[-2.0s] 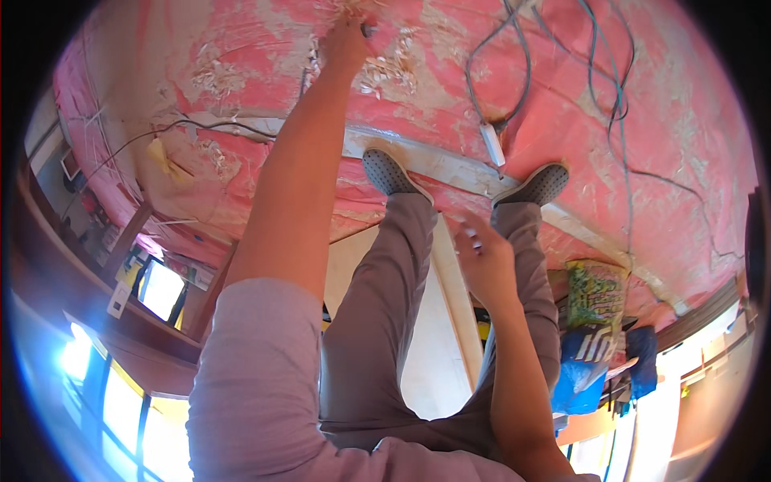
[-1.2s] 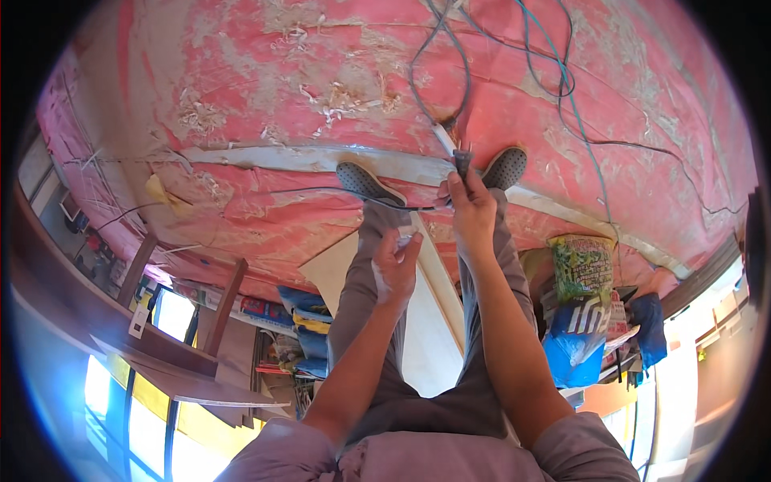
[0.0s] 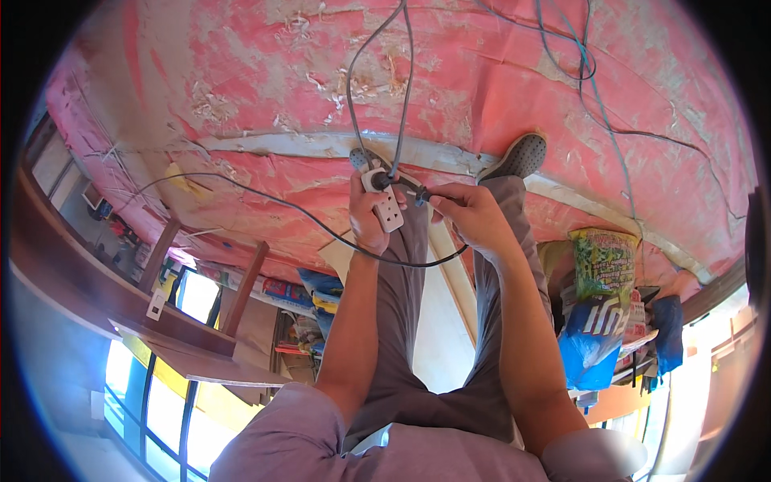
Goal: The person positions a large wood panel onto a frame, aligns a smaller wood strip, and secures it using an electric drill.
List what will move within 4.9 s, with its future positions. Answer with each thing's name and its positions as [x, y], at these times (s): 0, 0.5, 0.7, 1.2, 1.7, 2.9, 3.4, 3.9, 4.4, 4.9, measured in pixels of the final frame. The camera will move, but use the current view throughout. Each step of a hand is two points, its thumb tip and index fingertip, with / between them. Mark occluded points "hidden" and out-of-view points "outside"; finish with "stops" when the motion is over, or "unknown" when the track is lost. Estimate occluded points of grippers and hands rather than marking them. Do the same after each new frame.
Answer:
black power plug with cord: [425, 194] [398, 205] [396, 205] [387, 214] [391, 163] [375, 19] stops
white power strip: [383, 202] [375, 190] [375, 190] [392, 176] [399, 156] [400, 36] stops
large pale plywood panel: hidden hidden hidden hidden hidden outside outside outside outside [207, 324]
left hand: [379, 190]/[380, 170] [377, 156]/[381, 158] [382, 156]/[387, 158] [397, 162]/[396, 151] [400, 155]/[383, 141] outside outside outside outside [263, 370]/[271, 362]
right hand: [436, 202]/[431, 195] [421, 212]/[417, 202] [419, 212]/[419, 200] [416, 215]/[412, 204] [418, 150]/[416, 154] unknown

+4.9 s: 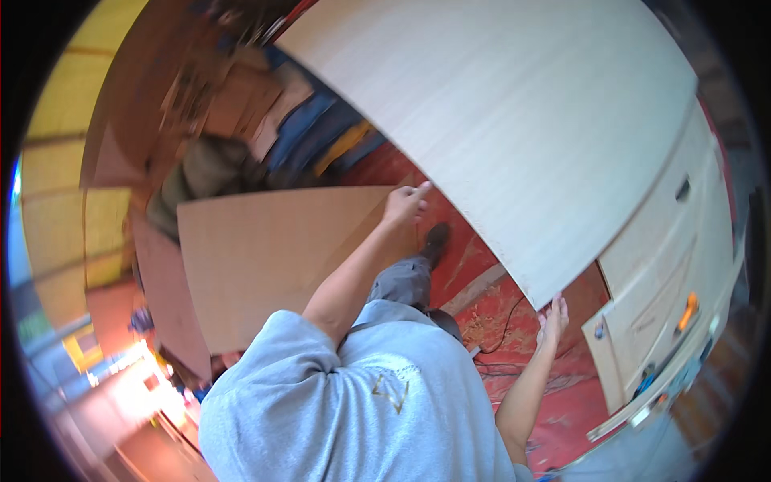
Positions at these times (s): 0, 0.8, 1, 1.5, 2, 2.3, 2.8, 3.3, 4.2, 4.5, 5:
large pale plywood panel: [518, 114] [548, 110] [524, 117] [518, 159] [479, 223] [446, 239] [429, 264] [430, 274] [428, 267] [434, 262] [431, 271]
left hand: [428, 186]/[425, 198] [385, 182]/[393, 178] [365, 208]/[373, 204] [349, 265]/[359, 260] [326, 301]/[337, 298] [299, 319]/[309, 316] [282, 347]/[294, 342] [245, 293]/[258, 283] [230, 298]/[243, 292] stops
right hand: [559, 295]/[557, 294] [528, 312]/[522, 309] [523, 331]/[514, 330] [489, 367]/[483, 364] [443, 387]/[444, 381] [411, 399]/[414, 395] [393, 413]/[393, 406] [389, 424]/[389, 418] [370, 432]/[370, 425] [372, 425]/[371, 419] [375, 424]/[373, 418]

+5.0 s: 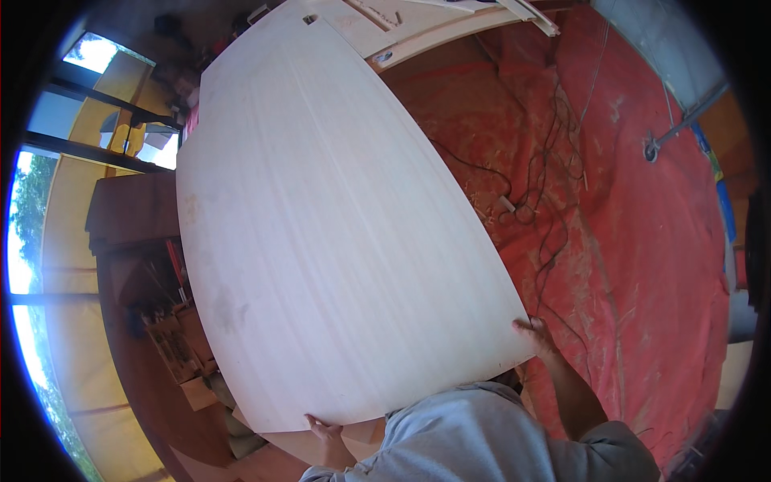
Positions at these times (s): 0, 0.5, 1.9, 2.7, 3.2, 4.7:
large pale plywood panel: [328, 217] [327, 211] [333, 214] [329, 207] [328, 204] [326, 199]
right hand: [515, 323]/[512, 326] [512, 318]/[511, 319] [526, 327]/[524, 336] [518, 315]/[513, 323] [513, 308]/[515, 320] [516, 312]/[517, 314]

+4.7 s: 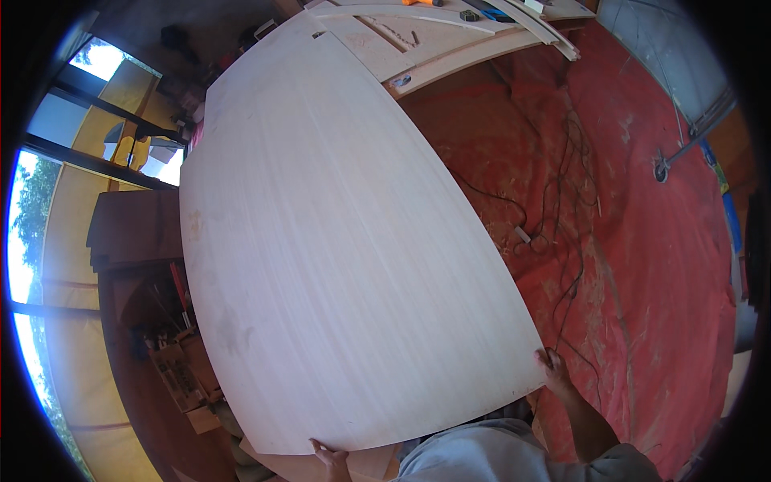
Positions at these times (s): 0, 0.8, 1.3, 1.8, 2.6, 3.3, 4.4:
large pale plywood panel: [341, 235] [336, 225] [334, 211] [324, 199] [312, 168] [305, 162] [300, 146]
left hand: [308, 438]/[320, 430] [298, 421]/[311, 414] [289, 405]/[303, 400] [279, 390]/[293, 385] [264, 357]/[277, 354] [268, 360]/[281, 357] [252, 325]/[267, 321]
right hand: [537, 355]/[538, 356] [529, 343]/[525, 331] [517, 314]/[520, 315] [505, 294]/[506, 291] [486, 264]/[478, 247] [484, 247]/[489, 253] [460, 203]/[468, 213]

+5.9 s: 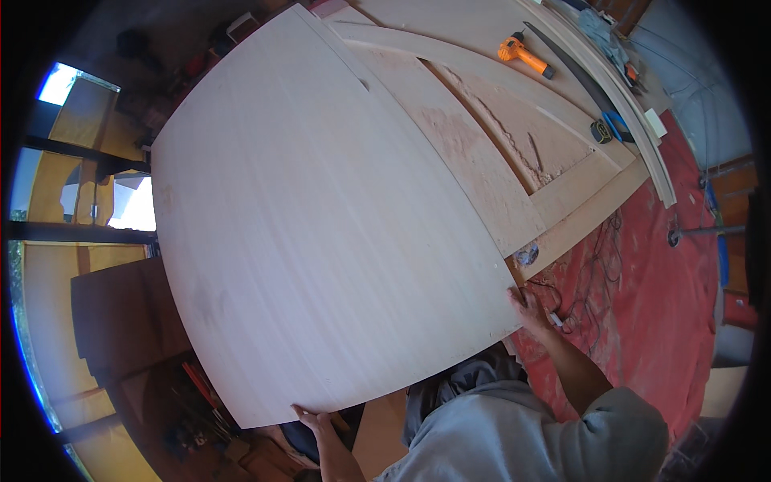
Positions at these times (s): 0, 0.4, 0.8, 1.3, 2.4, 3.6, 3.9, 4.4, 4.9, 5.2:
large pale plywood panel: [313, 217] [313, 228] [311, 234] [302, 214] [281, 166] [266, 149] [261, 140] [257, 128] [254, 117] [254, 109]
left hand: [289, 405]/[299, 393] [292, 401]/[303, 388] [300, 398]/[322, 408] [288, 379]/[301, 396] [254, 322]/[257, 342] [333, 259]/[314, 226] unknown
right hand: [508, 294]/[513, 293] [492, 343]/[494, 353] [475, 335]/[472, 345] [462, 314]/[461, 321] [415, 241]/[411, 247] [363, 201]/[365, 181] [353, 187]/[354, 167] [342, 164]/[340, 147] [327, 144]/[329, 131] [321, 133]/[323, 121]

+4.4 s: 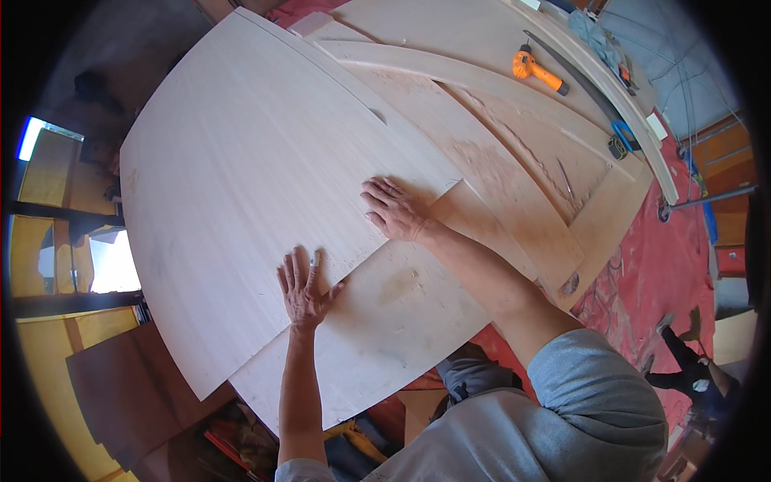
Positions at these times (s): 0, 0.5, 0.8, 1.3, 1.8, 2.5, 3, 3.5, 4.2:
large pale plywood panel: [259, 178] [250, 157] [247, 143] [239, 126] [230, 127] [196, 127] [171, 154] [168, 223] [335, 383]
narrow plywood offcut strip: hidden [338, 77] [333, 72] [327, 63] [326, 63] [326, 63] [326, 63] hidden hidden
right hand: [371, 214]/[366, 194] [347, 190]/[347, 174] [336, 176]/[336, 161] [322, 161]/[320, 146] [317, 154]/[316, 139] [309, 161]/[310, 132] [318, 154]/[294, 138] [357, 241]/[331, 220] [434, 376]/[425, 360]

